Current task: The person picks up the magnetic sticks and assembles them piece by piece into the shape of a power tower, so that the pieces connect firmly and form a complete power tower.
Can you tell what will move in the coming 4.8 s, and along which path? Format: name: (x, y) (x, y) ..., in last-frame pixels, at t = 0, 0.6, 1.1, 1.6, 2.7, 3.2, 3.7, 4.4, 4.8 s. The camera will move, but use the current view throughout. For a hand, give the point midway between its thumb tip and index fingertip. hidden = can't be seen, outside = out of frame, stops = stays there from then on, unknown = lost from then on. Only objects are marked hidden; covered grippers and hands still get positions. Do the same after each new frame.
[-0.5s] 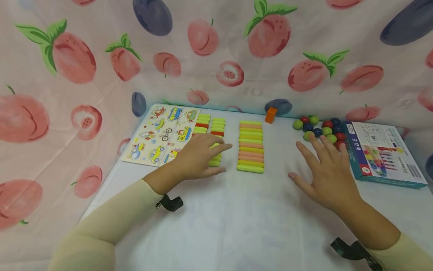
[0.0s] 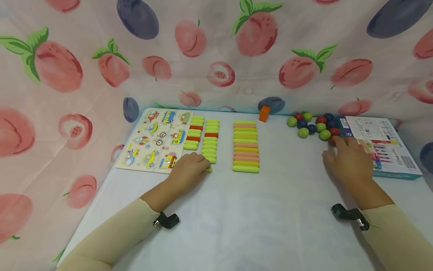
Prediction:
red magnetic ball: (332, 141) (279, 193) (254, 203) hidden hidden (262, 223) (259, 222) (259, 225) (239, 224)
green magnetic ball: (303, 132) (303, 132) (303, 132) hidden (255, 201) (260, 191) (258, 192) (258, 193) hidden
short green magnetic stick: (208, 169) (225, 197) (241, 213) (249, 223) (242, 205) (261, 206) (259, 206) (258, 209) (248, 215)
short green magnetic stick: (210, 160) (210, 160) (210, 160) (210, 160) (210, 160) (212, 161) (235, 191) (249, 196) (248, 192)
left hand: (210, 171) (228, 197) (246, 213) (246, 220) (247, 209) (216, 163) (234, 189) (244, 200) (234, 177)
right hand: (331, 146) (278, 190) (250, 203) unknown

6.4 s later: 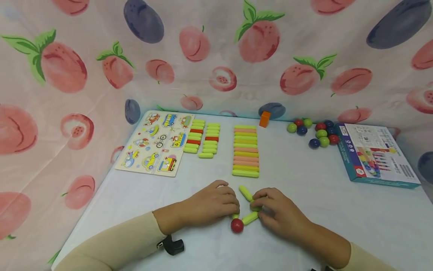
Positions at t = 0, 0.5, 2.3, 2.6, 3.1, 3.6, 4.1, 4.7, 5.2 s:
red magnetic ball: (237, 225) (232, 222) hidden (225, 193) (229, 195) (230, 187) (232, 186) (256, 192) (255, 191)
green magnetic ball: (256, 208) (260, 211) (241, 220) (239, 222) (234, 227) hidden hidden (227, 197) (227, 197)
blue magnetic ball: (314, 143) (314, 143) hidden (311, 151) (255, 196) (255, 202) (253, 209) (249, 222) (249, 222)
short green magnetic stick: (250, 218) (246, 217) (232, 207) (232, 209) (230, 214) hidden hidden (242, 194) (241, 195)
short green magnetic stick: (246, 193) (252, 196) (252, 211) (250, 212) (248, 222) (240, 213) (239, 212) stops
short green magnetic stick: (235, 216) (231, 213) (238, 190) (236, 190) (241, 196) (243, 196) (242, 197) (253, 206) (252, 206)
left hand: (236, 212) (232, 209) (232, 201) (235, 192) (241, 196) (241, 215) (239, 213) (230, 185) (208, 162)

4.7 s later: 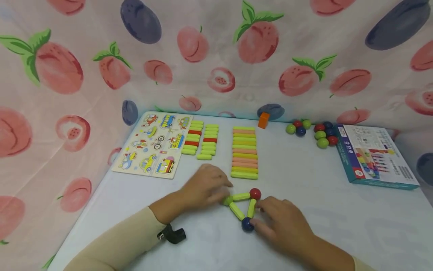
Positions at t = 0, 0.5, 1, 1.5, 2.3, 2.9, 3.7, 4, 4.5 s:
red magnetic ball: (255, 194) (254, 193) (254, 193) (244, 186) (240, 187) (242, 187) (231, 211) (229, 210) (228, 223)
green magnetic ball: (226, 199) (226, 199) (226, 200) (228, 212) (230, 216) (230, 216) (259, 228) (258, 226) (258, 217)
blue magnetic ball: (248, 224) (248, 224) (247, 224) (260, 215) (261, 212) (261, 212) (255, 195) (253, 193) (236, 193)
short green magnetic stick: (241, 196) (240, 197) (241, 197) (237, 198) (236, 199) (236, 198) (244, 219) stops
short green magnetic stick: (237, 211) (236, 211) (236, 211) (245, 214) (246, 213) (246, 213) (257, 209) (255, 207) (247, 204)
short green magnetic stick: (252, 209) (251, 208) (251, 208) (251, 200) (250, 199) (250, 199) (243, 201) (242, 200) (232, 206)
short green magnetic stick: (204, 157) (206, 162) (228, 192) (228, 210) (231, 208) (232, 207) (260, 221) (259, 220) (260, 211)
short green magnetic stick: (208, 152) (208, 152) (208, 152) (208, 152) (211, 153) (242, 180) (229, 205) (229, 204) (227, 219)
short green magnetic stick: (209, 148) (209, 148) (209, 148) (209, 148) (209, 148) (209, 148) (209, 148) (209, 150) (239, 184)
left hand: (229, 187) (207, 163) (229, 192) (232, 211) (210, 155) (242, 180) (225, 192) (211, 154) (239, 181)
right hand: (254, 213) (254, 193) (255, 194) (257, 218) (260, 213) (260, 213) (266, 211) (256, 228) (257, 218)

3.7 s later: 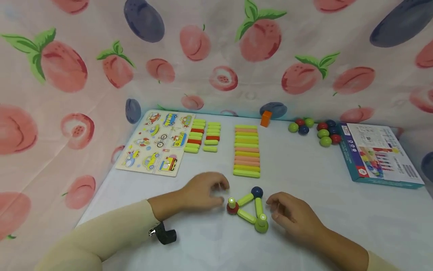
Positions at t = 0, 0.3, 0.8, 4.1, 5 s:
red magnetic ball: (233, 209) (232, 208) (230, 221) (241, 226) (241, 227)
green magnetic ball: (261, 226) (260, 224) (260, 215) (265, 208) (265, 208)
blue magnetic ball: (257, 193) (256, 191) (239, 191) (238, 194) (236, 195)
green magnetic ball: (325, 142) (325, 142) (325, 142) (240, 178) (238, 180)
green magnetic ball: (323, 134) (323, 134) (323, 134) (298, 141) (269, 199)
short green magnetic stick: (259, 207) (258, 205) (249, 202) stops
short green magnetic stick: (246, 199) (245, 198) (234, 204) (239, 209) (238, 209)
short green magnetic stick: (262, 219) (262, 218) (262, 210) (267, 203) (266, 205)
short green magnetic stick: (231, 203) (231, 202) (230, 217) (242, 223) (243, 224)
short green magnetic stick: (210, 149) (212, 148) (241, 181) (238, 188) (237, 189)
left hand: (227, 190) (213, 153) (241, 179) (239, 190) (236, 194)
right hand: (268, 209) (259, 226) (259, 216) (295, 146) (266, 205)

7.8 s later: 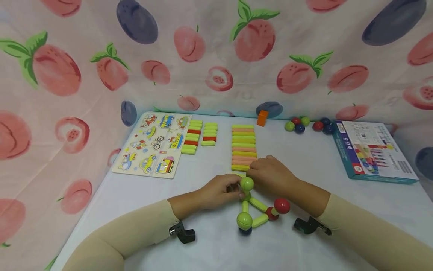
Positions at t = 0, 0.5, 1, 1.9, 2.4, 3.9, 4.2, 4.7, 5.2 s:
red magnetic ball: (272, 215) (272, 215) (272, 217) (245, 185) (246, 187) (240, 187) (233, 205) (237, 216) (237, 217)
green magnetic ball: (246, 195) (246, 195) (247, 195) (233, 214) (232, 214) (231, 220) (264, 218) (267, 208) (266, 208)
blue magnetic ball: (245, 231) (245, 230) (244, 230) (262, 213) (263, 213) (260, 213) (255, 187) (242, 185) (243, 187)
green magnetic ball: (244, 221) (244, 221) (242, 220) (270, 206) (270, 206) (268, 209) (262, 175) (248, 171) (244, 173)
green magnetic ball: (247, 184) (248, 184) (249, 184) (233, 202) (234, 202) (232, 211) (270, 208) (273, 196) (272, 196)
red magnetic ball: (282, 206) (281, 205) (283, 209) (251, 172) (251, 172) (242, 177) (234, 195) (238, 206) (238, 207)
short green magnetic stick: (258, 205) (257, 204) (257, 206) hidden hidden hidden hidden (253, 212) hidden
short green magnetic stick: (245, 206) (244, 206) (245, 207) (248, 212) (248, 212) (247, 215) (258, 199) (253, 195) (253, 195)
short green magnetic stick: (260, 221) (260, 220) (259, 221) (254, 198) (254, 199) (247, 200) hidden hidden hidden
short green magnetic stick: (246, 191) (246, 191) (242, 198) (233, 210) (233, 210) hidden (266, 215) (269, 204) (269, 204)
short green magnetic stick: (275, 212) (275, 212) (275, 213) (248, 181) (248, 181) (240, 185) (233, 203) (237, 213) (238, 215)
short green magnetic stick: hidden hidden hidden (265, 210) hidden hidden (257, 182) (244, 180) (242, 181)
long green magnetic stick: (242, 174) (267, 193) (262, 201) (241, 193) (240, 193) (236, 198) (250, 207) (255, 205) (255, 206)
long yellow magnetic stick: (242, 168) (242, 168) (242, 168) (240, 168) (258, 181) (252, 195) (246, 192) (241, 193) (240, 194)
long pink magnetic stick: (242, 163) (242, 163) (242, 163) (242, 163) (242, 163) (242, 163) (242, 163) (240, 163) (259, 177)
left hand: (247, 192) (247, 192) (248, 192) (229, 209) (251, 176) (239, 187) (236, 205) (238, 182) (246, 180)
right hand: (253, 183) (268, 197) (270, 202) (251, 175) (264, 184) (262, 212) (255, 186) (249, 166) (262, 179)

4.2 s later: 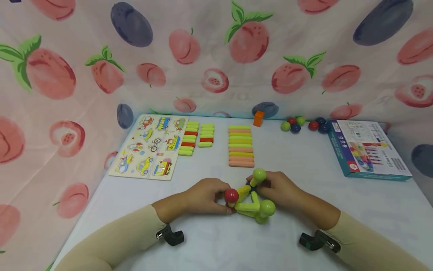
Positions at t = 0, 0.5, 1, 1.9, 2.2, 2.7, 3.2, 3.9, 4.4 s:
red magnetic ball: (231, 205) (234, 217) (235, 217) (233, 218) (234, 219) (247, 207) stops
green magnetic ball: (261, 218) (264, 207) (264, 207) (263, 209) (263, 210) (260, 183) hidden hidden hidden
blue magnetic ball: (252, 187) (239, 186) (240, 187) (241, 187) (237, 187) (230, 182) stops
green magnetic ball: (259, 175) (245, 171) (241, 173) (243, 173) (242, 174) (234, 166) stops
green magnetic ball: (267, 208) (270, 196) (269, 195) (269, 198) (269, 198) (265, 170) stops
red magnetic ball: (231, 196) (236, 206) (235, 207) (235, 207) (235, 209) (250, 195) stops
short green magnetic stick: (255, 199) (250, 195) (250, 195) (248, 196) (247, 197) (245, 183) stops
short green magnetic stick: (263, 215) (266, 203) (266, 204) (265, 205) (265, 206) hidden hidden hidden hidden
short green magnetic stick: (231, 203) (235, 214) (235, 215) (235, 216) (235, 216) (248, 204) stops
short green magnetic stick: (254, 182) (241, 180) (239, 181) (241, 182) (239, 183) (232, 175) stops
short green magnetic stick: (206, 145) (206, 145) (206, 145) (206, 145) (206, 145) (209, 144) (213, 142) (249, 165) (249, 166)
long green magnetic stick: (248, 207) (252, 205) (252, 206) (252, 207) (252, 208) (258, 184) stops
long pink magnetic stick: (242, 164) (237, 163) (256, 177) (252, 189) (251, 190) (248, 174) stops
left hand: (234, 206) (235, 182) (243, 181) (243, 181) (237, 186) (217, 159) (214, 144) (248, 166) (231, 148)
right hand: (252, 186) (246, 166) (259, 179) (260, 193) (263, 208) (263, 180) (272, 170) (266, 167) (271, 173)

